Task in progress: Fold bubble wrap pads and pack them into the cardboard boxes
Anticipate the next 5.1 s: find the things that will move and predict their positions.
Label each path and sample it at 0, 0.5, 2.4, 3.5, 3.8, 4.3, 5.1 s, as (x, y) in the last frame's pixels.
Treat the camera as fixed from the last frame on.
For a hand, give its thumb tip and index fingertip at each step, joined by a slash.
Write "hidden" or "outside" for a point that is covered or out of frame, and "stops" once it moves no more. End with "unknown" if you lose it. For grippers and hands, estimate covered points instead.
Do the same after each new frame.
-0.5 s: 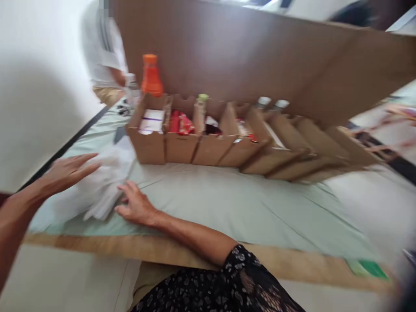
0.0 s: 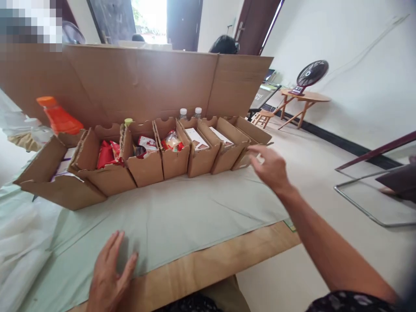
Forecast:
cardboard box with red and pink packets: (250, 143) (257, 160) (227, 172) stops
small bubble wrap sheet: hidden hidden hidden (5, 283) (5, 283) (102, 246) (129, 244)
left hand: (131, 254)/(123, 230) (156, 238)/(156, 227) (202, 187)/(198, 176) (80, 276)/(84, 257) outside (92, 276)/(72, 258) (106, 257)/(106, 236)
right hand: (245, 159)/(241, 150) (259, 164)/(264, 169) (263, 120)/(260, 133) (160, 215)/(158, 211) (39, 258)/(8, 263) (118, 250)/(125, 247) (141, 243)/(145, 245)

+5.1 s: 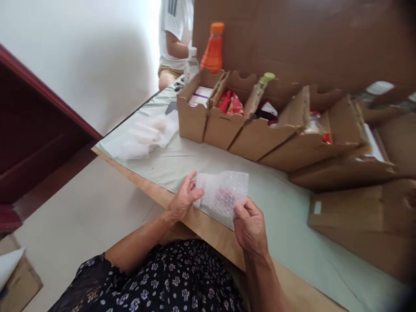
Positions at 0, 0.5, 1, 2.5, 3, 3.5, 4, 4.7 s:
small bubble wrap sheet: (221, 192) (180, 167) (134, 155) (108, 166) (113, 155) (102, 153) (107, 162) (146, 156)
long bubble wrap strip: hidden hidden (166, 116) (191, 138) (170, 133) (170, 133) (167, 143) (179, 157)
left hand: (203, 186)/(195, 171) (182, 172)/(187, 168) (133, 161)/(136, 159) (110, 167)/(110, 160) (111, 158)/(109, 151) (97, 155)/(101, 151) (94, 158)/(102, 160) (143, 160)/(146, 159)
right hand: (235, 202)/(229, 204) (182, 190)/(182, 188) (150, 139)/(143, 128) (201, 138)/(201, 141) (156, 146)/(149, 147) (152, 159)/(149, 151) (179, 133)/(177, 131) (165, 136)/(160, 133)

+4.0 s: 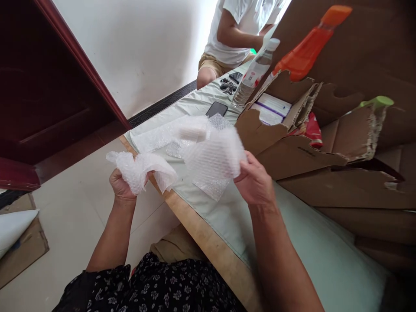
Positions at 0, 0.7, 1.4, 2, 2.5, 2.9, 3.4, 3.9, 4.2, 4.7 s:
small bubble wrap sheet: (138, 169) (182, 170) (186, 165) (185, 161) hidden hidden hidden hidden hidden hidden
bubble wrap pad: (192, 133) (197, 131) (204, 105) (297, 251) outside outside outside outside outside outside
long bubble wrap strip: (213, 163) (215, 178) stops
left hand: (126, 163)/(133, 164) (177, 174)/(179, 171) (177, 163)/(178, 162) (192, 138)/(178, 123) (201, 152)/(190, 124) (288, 263)/(294, 246) (267, 264)/(275, 243) (271, 292)/(283, 273) (296, 311)/(308, 286) (272, 252)/(282, 239)
right hand: (239, 160)/(232, 153) (208, 149)/(200, 143) (233, 116)/(234, 111) (313, 252)/(310, 249) outside outside outside outside outside/(307, 298) outside

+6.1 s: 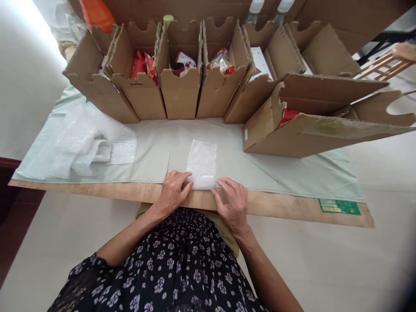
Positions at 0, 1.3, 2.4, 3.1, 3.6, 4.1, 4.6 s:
cardboard box with red and pink packets: (318, 117) (318, 117) (318, 117) (318, 117) (318, 117) (323, 125) (323, 123)
bubble wrap pad: (202, 165) (200, 167) (211, 171) (214, 186) (280, 193) outside (295, 126)
left hand: (189, 181)/(193, 175) (191, 187)/(196, 180) (200, 178)/(201, 173) (216, 190)/(218, 185) (256, 187)/(263, 162) (292, 143)/(306, 147) (291, 145)/(307, 145)
right hand: (213, 188)/(211, 180) (212, 186)/(205, 179) (216, 178)/(214, 171) (214, 190)/(214, 177) (297, 194)/(293, 188) outside (302, 126)/(300, 129)

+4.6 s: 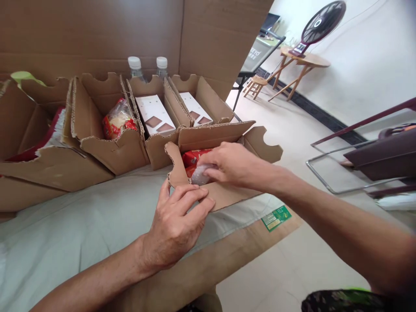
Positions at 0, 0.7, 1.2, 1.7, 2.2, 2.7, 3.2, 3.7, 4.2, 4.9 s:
cardboard box with red and pink packets: (221, 166) (226, 163) (227, 215) (176, 239) (154, 220) (211, 209) (258, 162) (255, 146) (238, 120) (231, 116)
cardboard box with white carton: (200, 104) (200, 104) (200, 104) (200, 104) (200, 104) (200, 104) (200, 104) (200, 104) (200, 104) (205, 130)
bubble wrap pad: (202, 173) (198, 179) (180, 244) (100, 288) (117, 255) (180, 238) (268, 182) (265, 159) hidden hidden
left hand: (201, 206)/(213, 203) (190, 201)/(167, 165) (179, 289)/(163, 226) outside/(83, 261) (123, 288)/(114, 249) (188, 297)/(170, 239) (264, 272)/(266, 226) (198, 220)/(208, 212) (199, 221)/(209, 213) (191, 219)/(199, 204)
right hand: (209, 169)/(208, 173) (272, 173)/(283, 152) (242, 237)/(248, 219) (207, 274)/(215, 236) (189, 244)/(198, 219) (238, 221)/(240, 202) (281, 166)/(273, 158) (251, 175)/(252, 163) (233, 146)/(232, 134) (217, 146)/(209, 145)

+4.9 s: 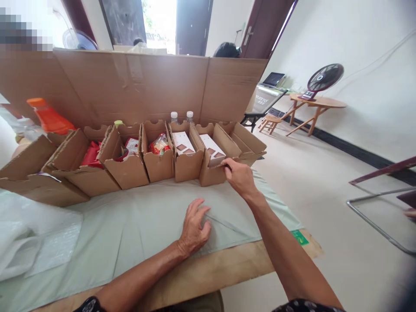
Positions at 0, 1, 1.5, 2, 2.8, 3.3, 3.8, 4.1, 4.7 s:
cardboard box with white carton: (216, 154) (173, 189) (164, 180) stops
long bubble wrap strip: (60, 238) (60, 238) (60, 238) (60, 238) (100, 244) (128, 264) (162, 240) stops
left hand: (204, 223)/(211, 210) (147, 223)/(135, 202) (112, 235)/(110, 215) outside (111, 290)/(126, 283) (50, 264)/(56, 264) (102, 239)/(100, 224) (147, 256)/(153, 236) (107, 249)/(105, 241)
right hand: (225, 166)/(219, 165) (196, 205)/(200, 199) (190, 218)/(195, 207) unknown

